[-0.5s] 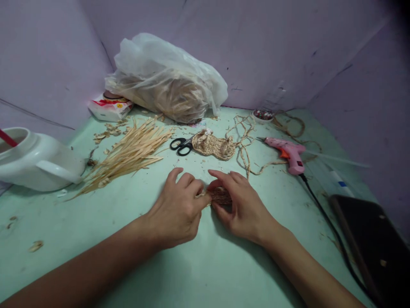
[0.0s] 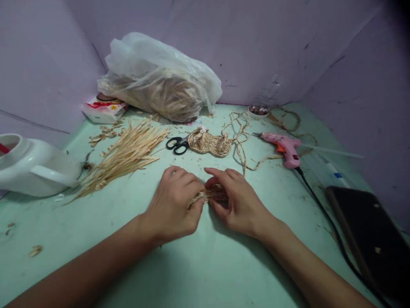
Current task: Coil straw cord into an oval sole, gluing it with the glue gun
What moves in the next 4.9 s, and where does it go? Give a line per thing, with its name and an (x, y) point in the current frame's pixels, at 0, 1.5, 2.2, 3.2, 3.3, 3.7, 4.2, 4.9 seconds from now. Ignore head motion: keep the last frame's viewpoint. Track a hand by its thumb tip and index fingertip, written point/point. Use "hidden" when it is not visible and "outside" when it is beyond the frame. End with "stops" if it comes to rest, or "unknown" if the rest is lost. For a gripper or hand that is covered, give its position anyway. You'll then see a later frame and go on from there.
small coiled straw oval sole: (206, 196) (215, 194) stops
left hand: (203, 199)/(204, 200) (218, 200)/(216, 190) (207, 198)/(210, 192) (205, 198)/(211, 192) (205, 198)/(211, 192) (204, 197)/(211, 191) (204, 198)/(213, 193) (205, 198)/(213, 193)
right hand: (215, 202)/(203, 173) (235, 198)/(231, 169) (230, 201)/(227, 172) (233, 196)/(226, 173) (233, 197)/(227, 172) (238, 195)/(228, 179) (235, 190)/(225, 175) (231, 196)/(230, 197)

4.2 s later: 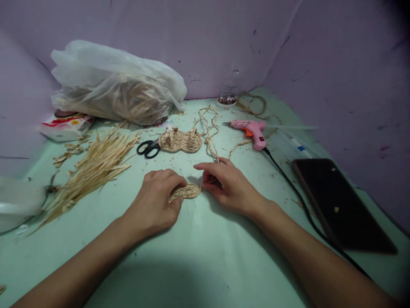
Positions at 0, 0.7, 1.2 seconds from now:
right hand: (206, 183)/(194, 170) (203, 189)/(202, 191) (201, 188)/(201, 190)

